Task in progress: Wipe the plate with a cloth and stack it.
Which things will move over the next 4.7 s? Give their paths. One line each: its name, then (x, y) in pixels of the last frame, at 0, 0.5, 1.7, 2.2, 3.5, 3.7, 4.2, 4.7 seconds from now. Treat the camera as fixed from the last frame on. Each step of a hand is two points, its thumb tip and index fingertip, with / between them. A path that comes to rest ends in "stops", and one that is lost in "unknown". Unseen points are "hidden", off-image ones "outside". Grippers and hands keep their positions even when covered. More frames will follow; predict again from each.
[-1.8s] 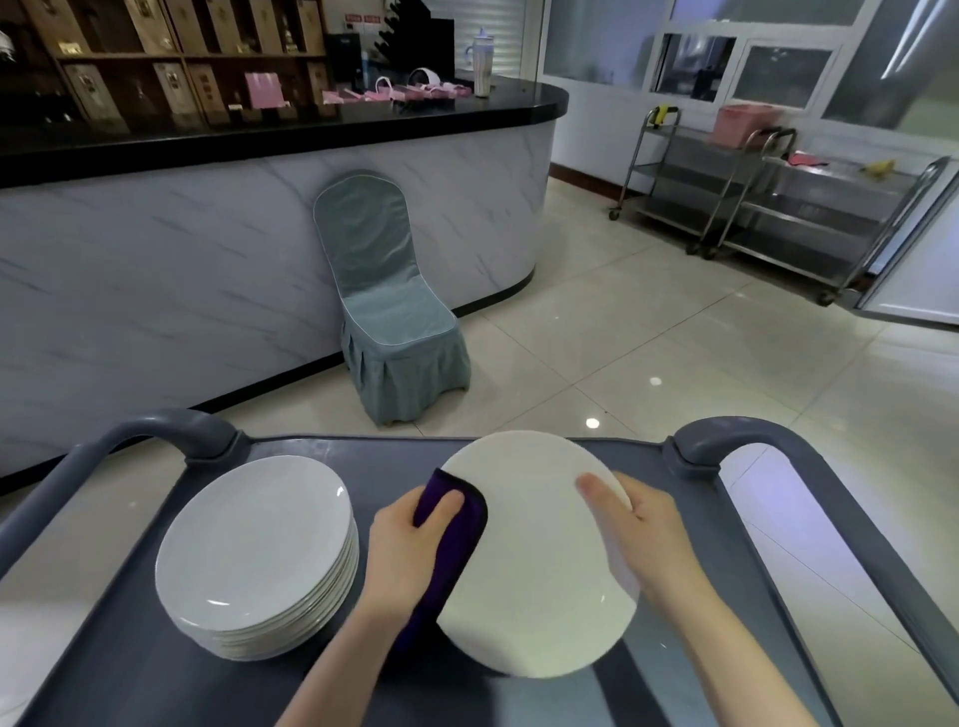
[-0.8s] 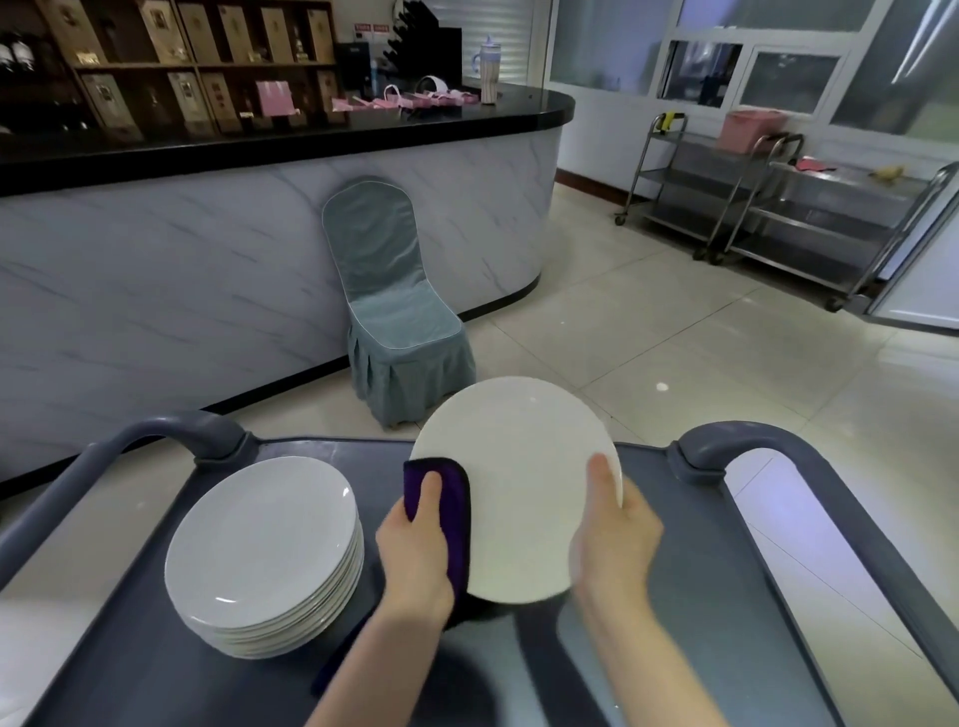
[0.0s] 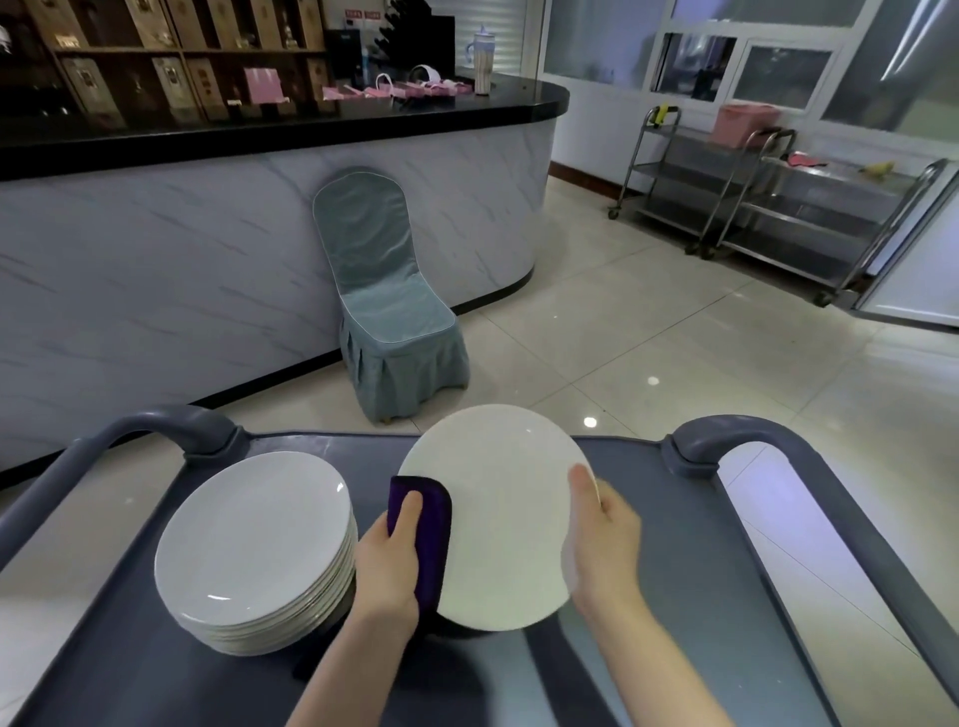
white plate: (498, 516) (513, 592) (506, 519) (516, 525) (518, 549) (532, 528) (532, 518) (527, 517)
purple and grey cloth: (417, 547) (444, 533) (449, 456) (429, 528) (442, 519) (422, 532) (413, 536) (435, 572)
left hand: (416, 491)/(434, 505) (477, 484)/(473, 503) (466, 431)/(454, 395) (518, 477)/(513, 417) (526, 496)/(531, 435) (481, 505)/(472, 445) (460, 507)/(448, 449) (532, 543)/(542, 481)
right hand: (569, 468)/(583, 511) (521, 469)/(560, 500) (501, 500)/(479, 488) (554, 462)/(517, 475) (558, 473)/(525, 476) (598, 453)/(560, 476) (606, 453)/(565, 473) (562, 476)/(525, 479)

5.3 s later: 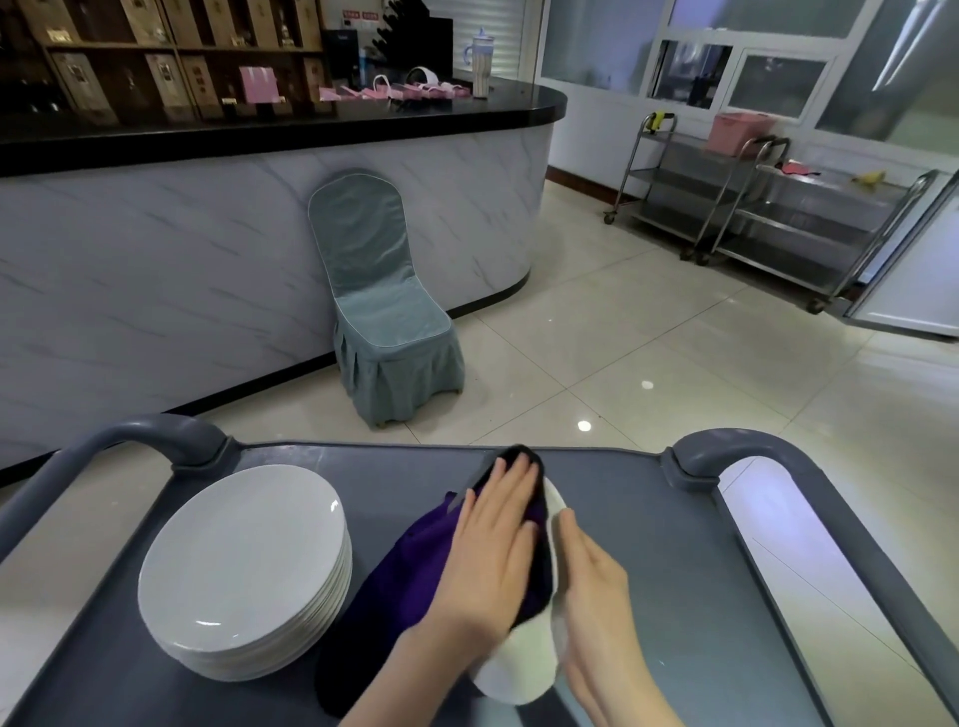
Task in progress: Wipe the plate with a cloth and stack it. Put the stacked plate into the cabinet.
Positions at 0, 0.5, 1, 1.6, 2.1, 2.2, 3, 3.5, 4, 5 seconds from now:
white plate: (524, 588) (537, 565) (527, 579) (425, 559) (245, 557) (231, 552) (245, 553) (243, 552) (237, 560) outside
purple and grey cloth: (427, 577) (424, 600) (413, 608) (403, 619) stops
stack of white plates: (243, 564) (243, 564) (243, 564) (243, 564) (243, 564) (243, 564) (243, 564) (239, 559) (237, 563) outside
left hand: (521, 514)/(535, 460) (527, 573)/(533, 510) (517, 575)/(514, 519) (312, 528)/(324, 515) (174, 584)/(158, 546) (148, 585)/(134, 544) (164, 580)/(147, 537) (175, 551)/(164, 503) (160, 582)/(162, 512) outside/(577, 662)
right hand: (557, 512)/(522, 515) (572, 503)/(534, 516) (537, 527)/(512, 528) (395, 625)/(369, 568) (249, 609)/(274, 512) (287, 533)/(341, 466) (307, 532)/(335, 481) (308, 522)/(328, 483) (294, 545)/(319, 491) outside

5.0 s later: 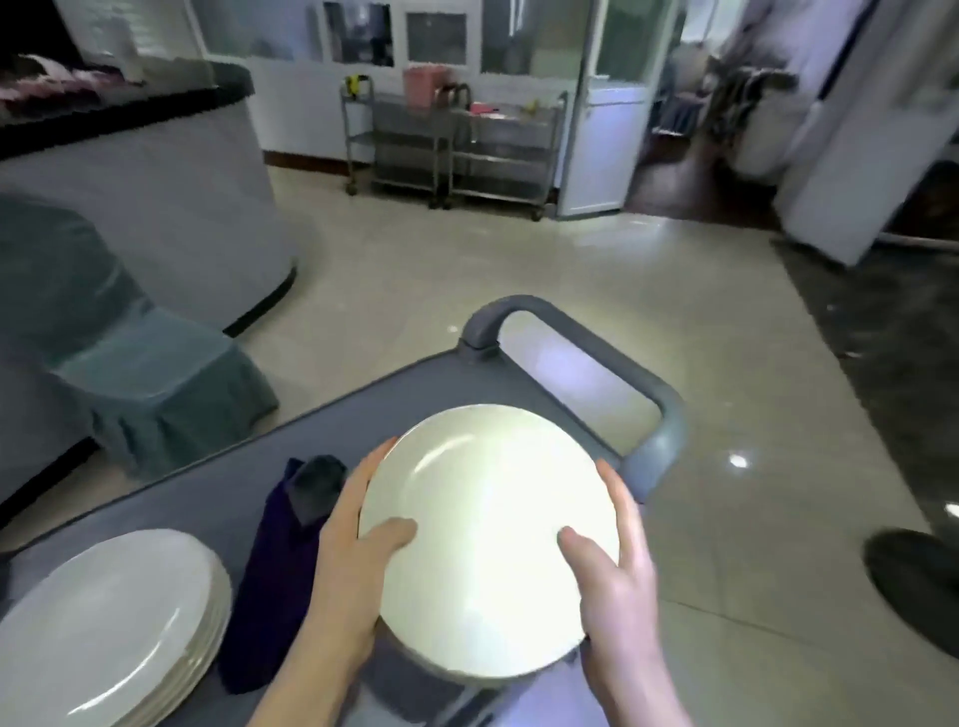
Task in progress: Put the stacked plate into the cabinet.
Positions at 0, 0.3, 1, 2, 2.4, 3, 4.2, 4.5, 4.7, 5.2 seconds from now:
white plate: (489, 540) outside hidden hidden hidden hidden hidden hidden hidden hidden
stack of white plates: (489, 547) outside hidden hidden hidden hidden hidden hidden hidden hidden
left hand: (408, 536)/(401, 448) outside unknown
right hand: (562, 540)/(587, 461) outside unknown

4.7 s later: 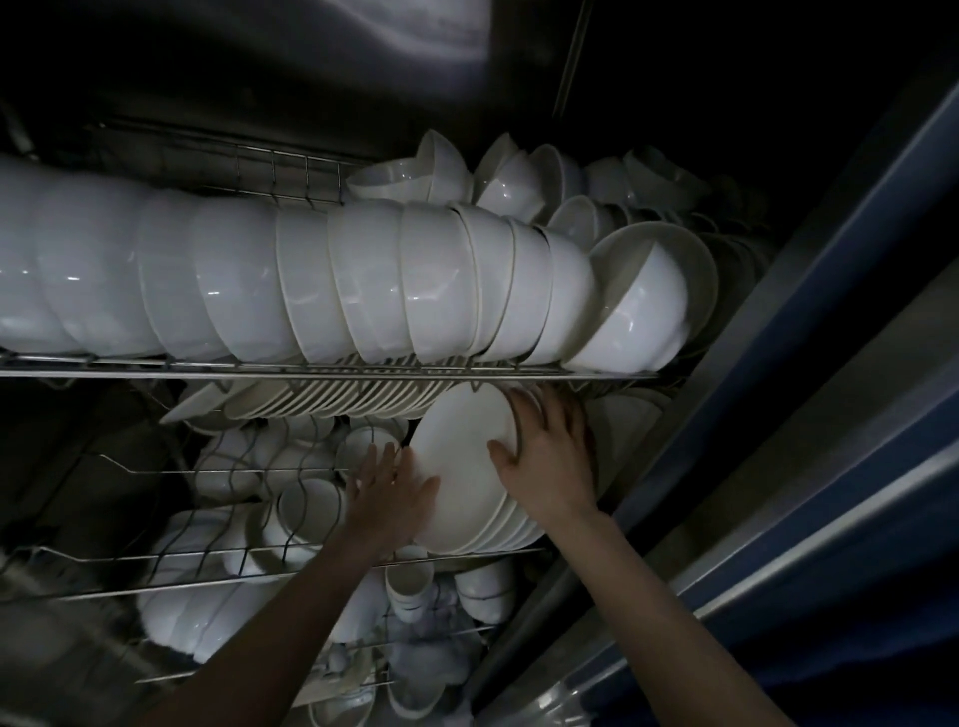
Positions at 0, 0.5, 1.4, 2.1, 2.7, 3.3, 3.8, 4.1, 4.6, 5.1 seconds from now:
left hand: (433, 476)/(404, 443) (431, 499)/(407, 462) outside unknown
right hand: (493, 443)/(514, 387) (491, 439)/(515, 385) outside unknown

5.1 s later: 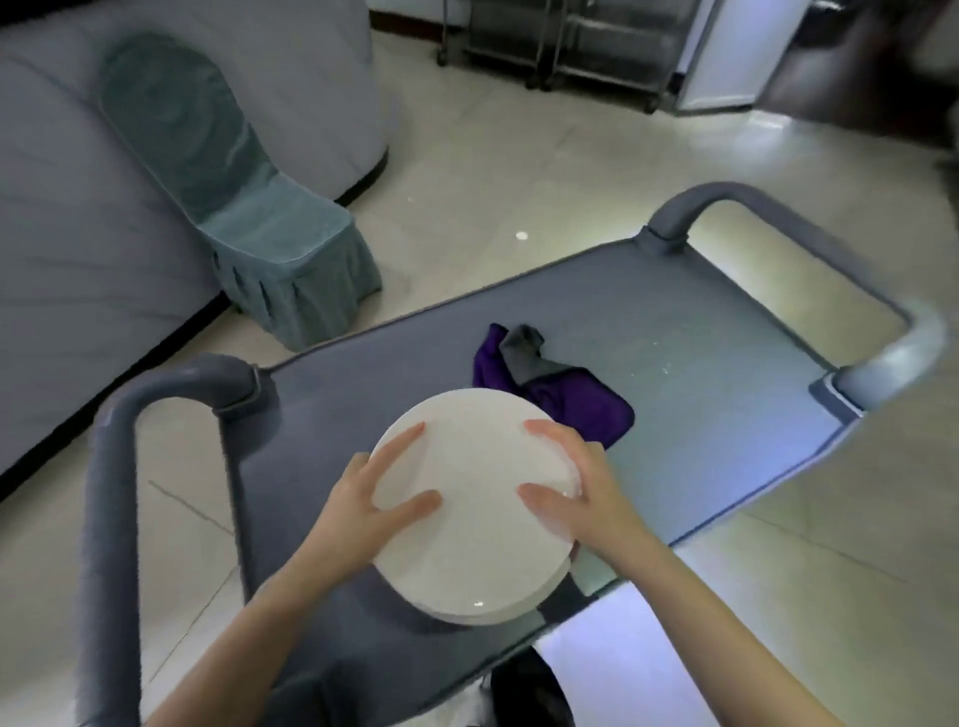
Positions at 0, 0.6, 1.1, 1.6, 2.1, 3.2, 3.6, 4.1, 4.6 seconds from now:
stack of white plates: (475, 505) outside hidden hidden hidden hidden hidden hidden hidden
left hand: (441, 489)/(420, 421) outside unknown

